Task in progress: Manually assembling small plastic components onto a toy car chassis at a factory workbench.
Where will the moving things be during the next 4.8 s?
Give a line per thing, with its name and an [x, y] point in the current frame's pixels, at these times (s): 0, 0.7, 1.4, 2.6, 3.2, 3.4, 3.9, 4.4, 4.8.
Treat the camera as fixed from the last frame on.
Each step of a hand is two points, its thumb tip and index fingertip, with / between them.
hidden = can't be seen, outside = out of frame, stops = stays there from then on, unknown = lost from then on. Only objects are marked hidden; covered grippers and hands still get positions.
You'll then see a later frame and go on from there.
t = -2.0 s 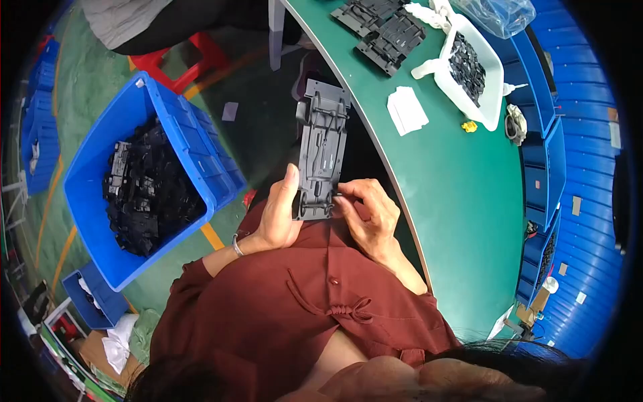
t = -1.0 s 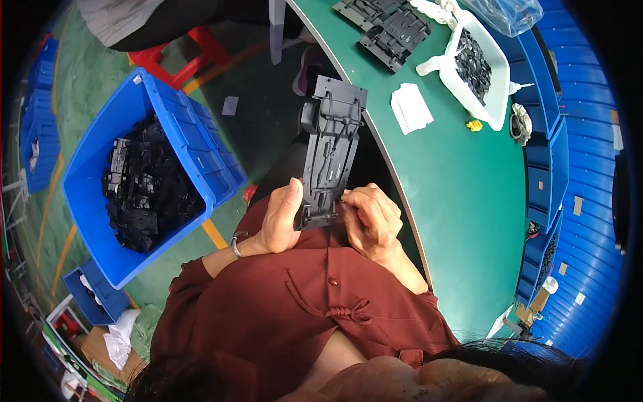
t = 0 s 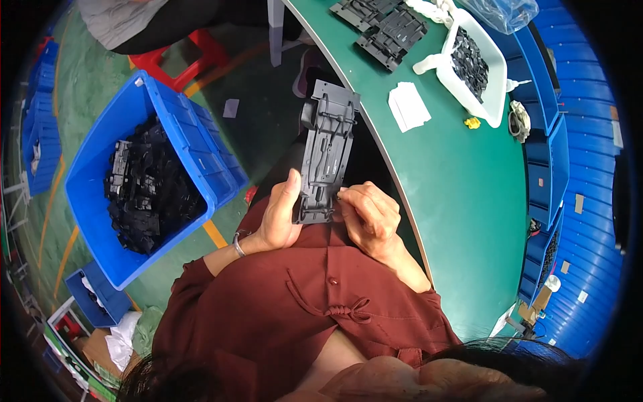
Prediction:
black toy car chassis: [325, 153] [308, 150] [294, 147] [293, 142] [291, 132] [288, 137] [295, 139] [294, 144] [289, 148]
left hand: [288, 170]/[330, 171] [272, 160]/[312, 154] [258, 153]/[307, 152] [267, 190]/[324, 160] [258, 153]/[318, 146] [257, 153]/[312, 146] [266, 155]/[310, 146] [264, 157]/[305, 153] [260, 160]/[295, 155]
right hand: [345, 198]/[347, 192] [337, 188]/[339, 186] [333, 180]/[332, 169] [340, 184]/[351, 179] [341, 170]/[343, 155] [337, 165]/[338, 151] [326, 172]/[328, 164] [319, 176]/[321, 174] [314, 178]/[317, 176]

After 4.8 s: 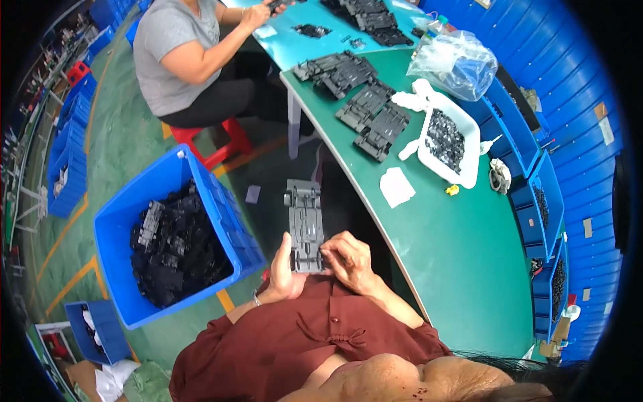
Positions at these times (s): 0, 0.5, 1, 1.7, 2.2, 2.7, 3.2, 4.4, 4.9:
black toy car chassis: [305, 226] [300, 211] [359, 180] [395, 55] [374, 61] [377, 54] stops
left hand: [282, 234]/[310, 232] [267, 225]/[317, 221] [308, 185]/[374, 201] [289, 197]/[314, 202] [285, 197]/[308, 203] [240, 163]/[265, 156] [151, 145]/[164, 127] [161, 214]/[166, 206] [163, 228]/[160, 228]
right hand: [325, 249]/[327, 247] [342, 230]/[338, 217] [381, 184]/[380, 193] [401, 52]/[404, 55] [382, 59]/[384, 60] [380, 38]/[373, 37] [191, 202]/[193, 200] [215, 268]/[209, 268] [263, 224]/[257, 226]

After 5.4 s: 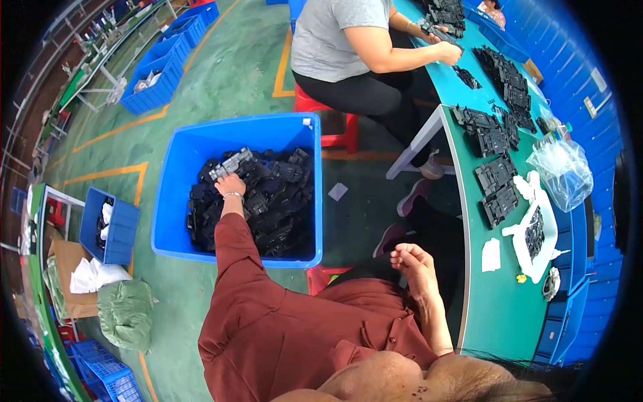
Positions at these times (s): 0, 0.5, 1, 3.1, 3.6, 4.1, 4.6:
black toy car chassis: [232, 165] [237, 165] [261, 151] [415, 239] [418, 239] [417, 247] [416, 275]
left hand: [239, 180]/[232, 177] [243, 181]/[234, 176] [270, 174]/[247, 160] [388, 259]/[394, 256] [377, 237]/[403, 251] [375, 242]/[404, 254] [370, 254]/[400, 265]
right hand: [402, 250]/[397, 248] [402, 260]/[397, 258] [399, 260]/[394, 259] [407, 249]/[401, 240] [410, 244]/[403, 234] [411, 248]/[403, 234] [413, 266]/[408, 253]

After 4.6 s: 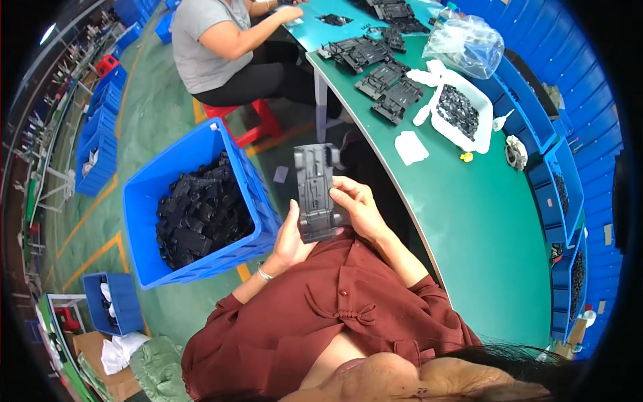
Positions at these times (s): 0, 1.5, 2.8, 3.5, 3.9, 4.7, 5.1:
black toy car chassis: [318, 192] [341, 183] [340, 169] [360, 162] [352, 137] [346, 124] [339, 129]
small black plastic part: hidden hidden hidden hidden hidden [465, 143] [447, 151]
left hand: [289, 200]/[325, 198] [340, 215]/[357, 200] [344, 197]/[353, 187] [364, 187]/[373, 183] [360, 164]/[366, 160] [350, 149]/[362, 146] [343, 152]/[357, 149]
right hand: [332, 191]/[322, 183] [481, 370]/[457, 383] [466, 117]/[464, 116] [452, 113]/[453, 112] [481, 132]/[486, 128] [467, 148]/[466, 145] [450, 158]/[453, 149]

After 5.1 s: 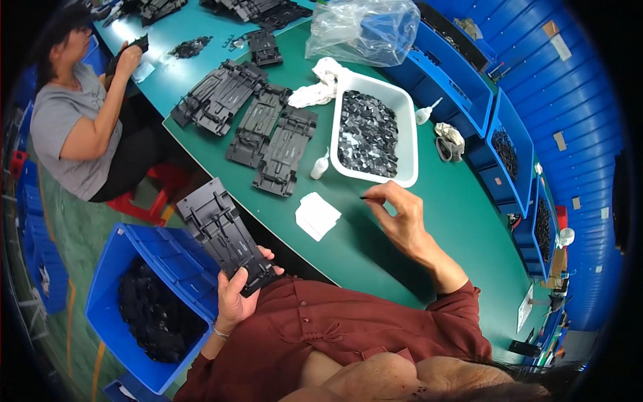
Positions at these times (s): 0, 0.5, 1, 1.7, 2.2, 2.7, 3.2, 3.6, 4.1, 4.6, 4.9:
small black plastic part: [364, 197] [330, 203] [321, 201] [319, 201] [318, 202] hidden hidden hidden hidden [334, 202] [335, 207]
right hand: [369, 203]/[370, 194] [337, 207]/[336, 202] [331, 205]/[328, 200] [327, 204]/[328, 200] [327, 205]/[327, 201] [338, 209]/[331, 202] [336, 216]/[327, 206] [334, 219]/[330, 212] [335, 220]/[330, 214] [340, 205]/[342, 203] [340, 206]/[345, 209]

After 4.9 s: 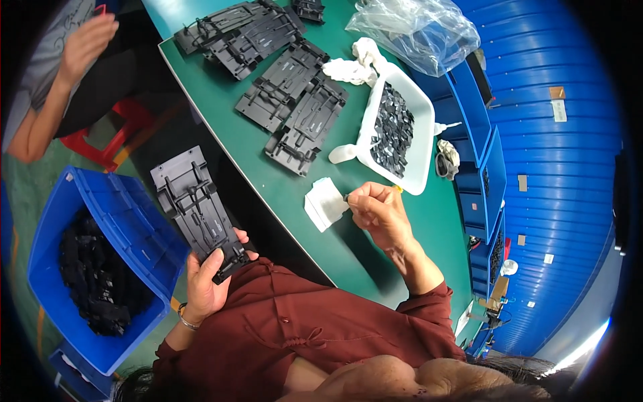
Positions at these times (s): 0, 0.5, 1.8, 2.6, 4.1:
small black plastic part: [347, 198] [347, 199] [332, 187] [340, 195] [333, 182]
right hand: [353, 198]/[355, 203] [354, 198]/[363, 206] [340, 194]/[342, 191] [347, 199]/[347, 198] [339, 187]/[341, 186]

